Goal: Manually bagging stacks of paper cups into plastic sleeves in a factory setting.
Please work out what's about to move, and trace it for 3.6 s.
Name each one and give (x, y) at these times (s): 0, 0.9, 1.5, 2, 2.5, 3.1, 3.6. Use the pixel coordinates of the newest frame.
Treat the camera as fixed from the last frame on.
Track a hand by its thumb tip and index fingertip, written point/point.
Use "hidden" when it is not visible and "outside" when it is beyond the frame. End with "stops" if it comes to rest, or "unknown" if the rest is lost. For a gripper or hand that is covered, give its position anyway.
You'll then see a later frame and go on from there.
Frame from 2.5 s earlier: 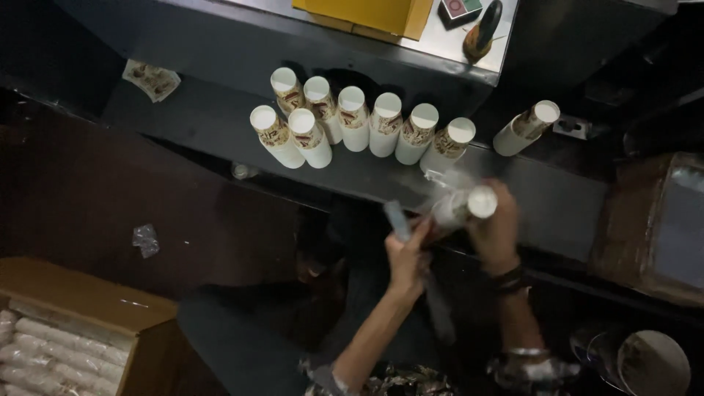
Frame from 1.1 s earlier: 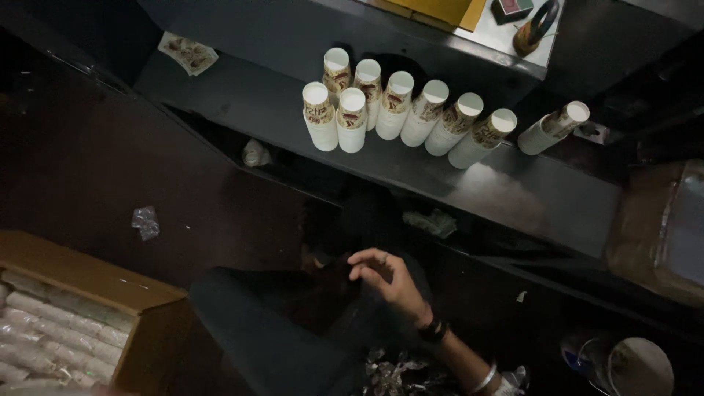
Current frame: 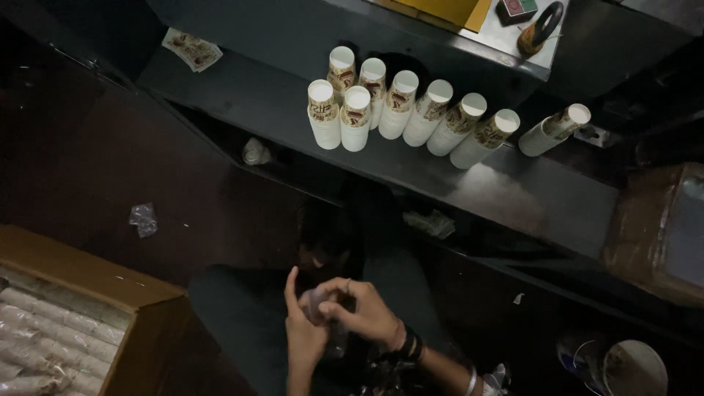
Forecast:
clear plastic sleeve: (319, 306) (339, 307) (336, 307) (328, 320) (333, 325) (379, 347) (501, 163)
clear plastic sleeve: hidden hidden hidden (303, 284) hidden hidden (452, 116)
left hand: (329, 297)/(288, 270) (323, 298)/(326, 294) (330, 297)/(334, 298) (325, 294)/(332, 295) (328, 305)/(334, 305) (384, 323)/(385, 330) (493, 146)/(498, 140)
right hand: (321, 308)/(317, 294) (344, 281)/(336, 270) (339, 285)/(338, 279) (345, 301)/(334, 296) (356, 291)/(355, 311) (395, 331)/(390, 339) (529, 116)/(529, 106)

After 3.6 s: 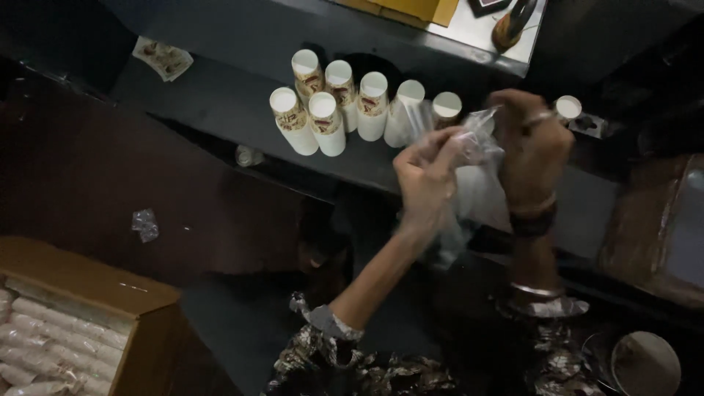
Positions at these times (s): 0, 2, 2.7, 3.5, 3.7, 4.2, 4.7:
clear plastic sleeve: hidden hidden (302, 309) (304, 303) (318, 346) (293, 337) (263, 346)
clear plastic sleeve: (418, 119) hidden hidden (279, 288) (269, 286) (269, 294) (269, 301)
right hand: (500, 114)/(500, 103) (293, 324)/(291, 304) (292, 323)/(290, 302) (311, 294)/(309, 296) (323, 328)/(331, 340) (297, 311)/(295, 306) (304, 298)/(303, 305)

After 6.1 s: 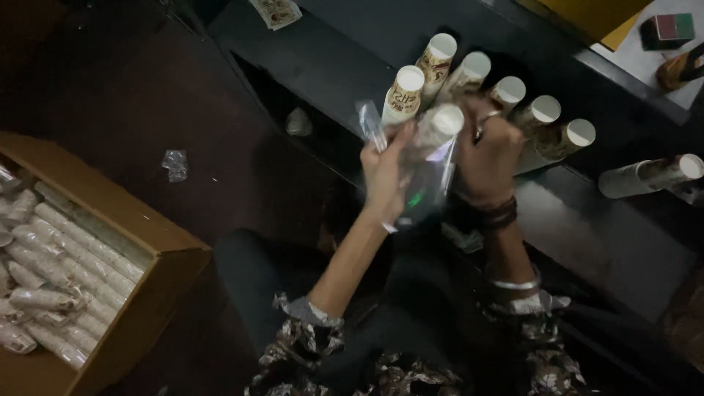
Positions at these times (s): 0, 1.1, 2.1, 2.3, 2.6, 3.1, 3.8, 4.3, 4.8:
stack of paper cups: (431, 137) (357, 353) hidden hidden hidden hidden hidden hidden hidden
clear plastic sleeve: (427, 171) (358, 333) hidden hidden hidden hidden hidden hidden hidden
clear plastic sleeve: (372, 126) (337, 276) (340, 292) (340, 296) (341, 301) (350, 306) (353, 312) (358, 349) (367, 238)
left hand: (409, 131)/(415, 129) (361, 293)/(367, 286) (227, 327)/(220, 316) (245, 299)/(217, 285) (353, 304)/(322, 263) (332, 288)/(338, 291) (334, 289)/(345, 291) (356, 311)/(356, 318) (364, 164)/(372, 165)
right hand: (462, 112)/(461, 109) (366, 316)/(361, 325) (379, 265)/(369, 257) (345, 287)/(339, 276) (340, 293)/(332, 283) (349, 292)/(346, 275) (360, 280)/(353, 279) (356, 326)/(363, 335) (428, 176)/(419, 179)

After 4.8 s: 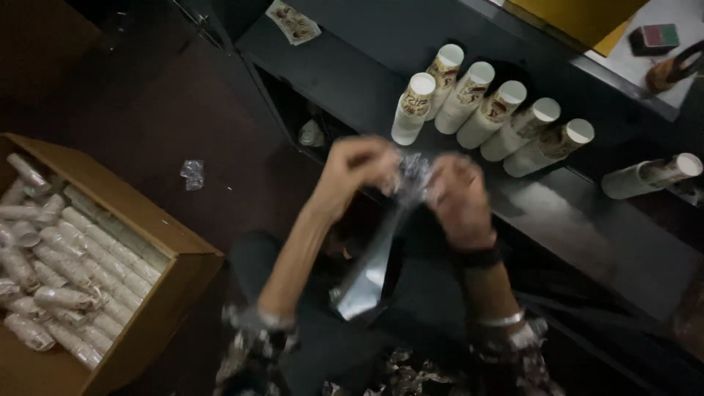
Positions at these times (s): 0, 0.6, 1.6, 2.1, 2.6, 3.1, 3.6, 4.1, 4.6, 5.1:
stack of paper cups: (412, 110) (411, 130) (365, 349) (324, 328) hidden hidden hidden hidden hidden hidden
long stack of paper cups: hidden hidden hidden hidden hidden hidden hidden (410, 283) (498, 301) (482, 291)
clear plastic sleeve: (387, 231) (403, 112) (365, 334) (324, 328) hidden hidden hidden hidden hidden hidden
left hand: (388, 162)/(394, 165) (390, 142)/(390, 133) (366, 315)/(369, 318) (304, 300)/(308, 294) (302, 267)/(317, 260) unknown
right hand: (443, 176)/(435, 179) (450, 162)/(433, 147) (396, 259)/(385, 256) (373, 302)/(374, 272) (695, 254)/(703, 235) unknown

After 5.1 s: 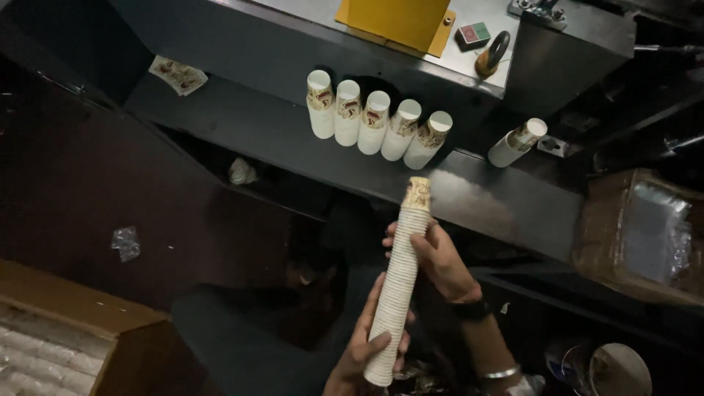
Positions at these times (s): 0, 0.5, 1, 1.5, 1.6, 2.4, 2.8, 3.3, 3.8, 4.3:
long stack of paper cups: (399, 284) (398, 287) (359, 320) (352, 319) (352, 320) (356, 321) (353, 326) (349, 328) (355, 330) (364, 293)
left hand: (391, 332)/(381, 277) (384, 321)/(388, 273) (359, 323)/(359, 275) (352, 321)/(349, 277) (353, 321)/(350, 277) (355, 318)/(355, 280) (346, 326)/(353, 283) (344, 325)/(348, 284) (345, 314)/(363, 294) (334, 305)/(352, 302)
right hand: (413, 235)/(400, 215) (414, 257)/(408, 230) (435, 176)/(458, 156) (447, 157)/(478, 127) (452, 151)/(482, 121) (365, 279)/(363, 250) (425, 207)/(454, 176) (445, 162)/(482, 132) (375, 284)/(376, 257) (354, 313)/(364, 278)

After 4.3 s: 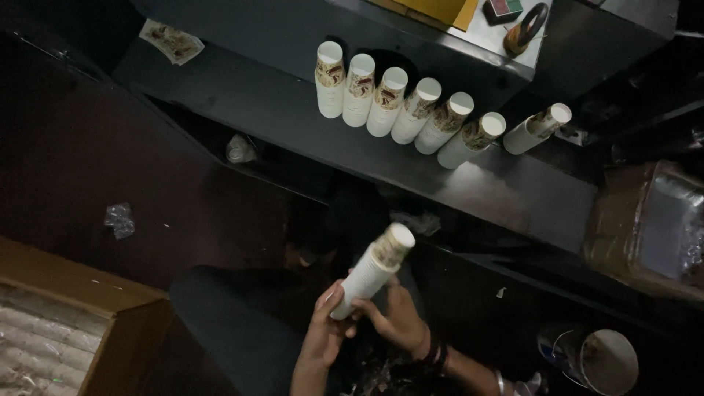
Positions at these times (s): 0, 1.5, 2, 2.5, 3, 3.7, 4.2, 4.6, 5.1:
short stack of paper cups: (536, 130) (536, 130) (536, 130) (536, 130) (539, 159) (522, 173) stops
long stack of paper cups: (371, 273) (348, 288) (361, 285) (547, 200) (579, 135) (567, 158) (581, 156) (641, 142) (557, 141)
left hand: (339, 283)/(357, 280) (336, 282)/(354, 280) (336, 278)/(361, 282) (395, 275)/(410, 268) (399, 278)/(407, 273) stops
right hand: (361, 293)/(372, 257) (504, 152)/(539, 121) (362, 292)/(372, 253) (483, 216)/(519, 181) (540, 150)/(577, 123) (539, 172)/(568, 143) (557, 169)/(591, 132) (602, 151)/(658, 132) (550, 173)/(600, 148)

